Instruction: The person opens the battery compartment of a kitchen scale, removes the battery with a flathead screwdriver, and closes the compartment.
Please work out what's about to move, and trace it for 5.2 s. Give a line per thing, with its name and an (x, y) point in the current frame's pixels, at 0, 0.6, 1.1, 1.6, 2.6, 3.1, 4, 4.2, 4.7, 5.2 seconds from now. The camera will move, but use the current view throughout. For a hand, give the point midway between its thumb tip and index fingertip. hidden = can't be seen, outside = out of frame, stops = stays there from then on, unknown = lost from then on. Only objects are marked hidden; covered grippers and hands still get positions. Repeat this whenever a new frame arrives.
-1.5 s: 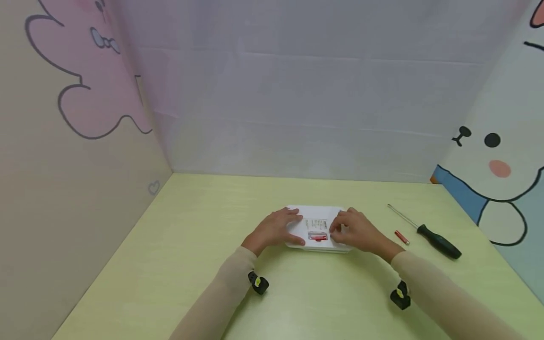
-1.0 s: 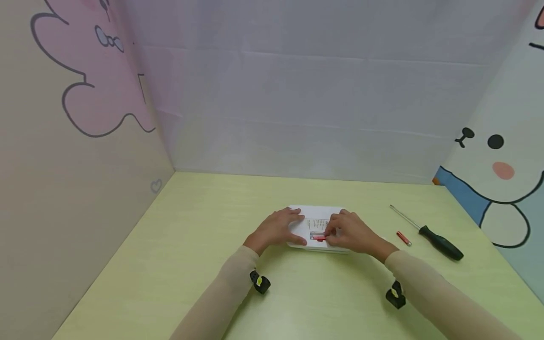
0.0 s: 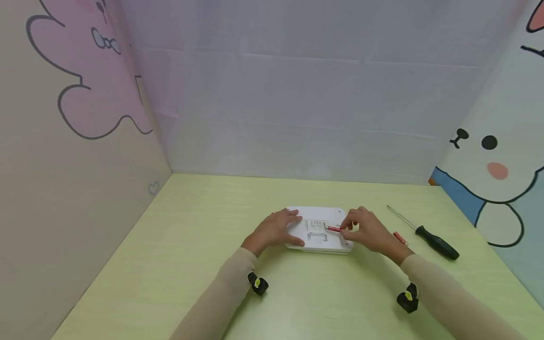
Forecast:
red battery: (333, 229) (380, 226) (394, 237) (397, 239) hidden hidden hidden hidden (397, 240) (397, 240)
white battery cover: hidden (374, 239) (374, 239) (374, 239) (374, 240) (374, 239) (351, 220) (336, 224) (318, 236) (318, 236)
right hand: (341, 232) (384, 232) (397, 243) (402, 248) (379, 243) (379, 243) (357, 224) (345, 226) (326, 238) (325, 238)

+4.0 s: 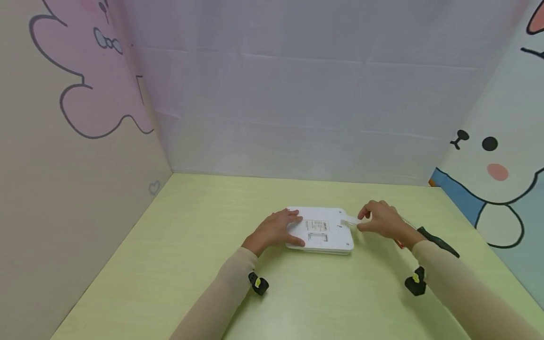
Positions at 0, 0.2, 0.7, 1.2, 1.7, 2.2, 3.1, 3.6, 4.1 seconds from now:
white battery cover: (351, 221) (336, 224) (318, 236) stops
right hand: (357, 224) (345, 226) (326, 238) (325, 238) (325, 239) (318, 228) (332, 217) (352, 224) (347, 228)

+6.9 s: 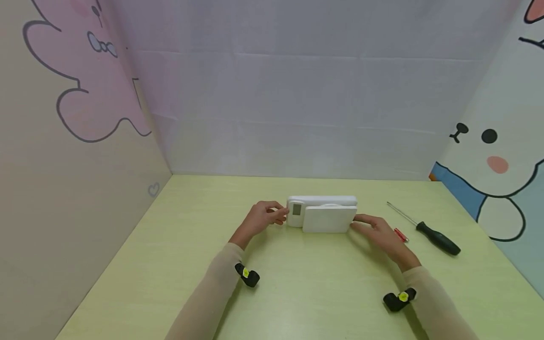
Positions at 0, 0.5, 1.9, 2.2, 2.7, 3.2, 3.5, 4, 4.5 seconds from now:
white kitchen scale: (322, 213) (321, 211) (319, 219) (320, 221) (319, 224) stops
left hand: (287, 213) (287, 207) (287, 214) (287, 217) (288, 223) (288, 224) (288, 224) (287, 210) (293, 206)
right hand: (349, 221) (349, 218) (347, 220) (347, 221) (346, 227) (347, 232) (347, 231) (356, 241) (348, 251)

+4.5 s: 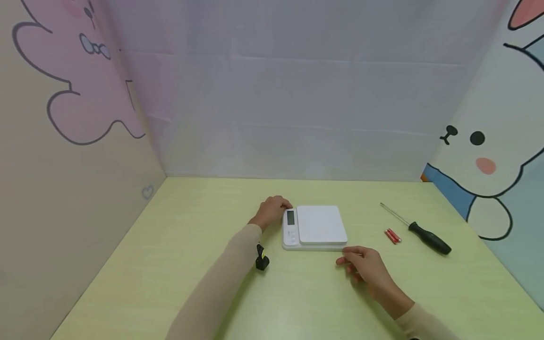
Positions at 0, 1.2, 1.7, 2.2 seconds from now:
left hand: (288, 208) (282, 229) (283, 233) unknown
right hand: (342, 252) (338, 240) (333, 234) unknown

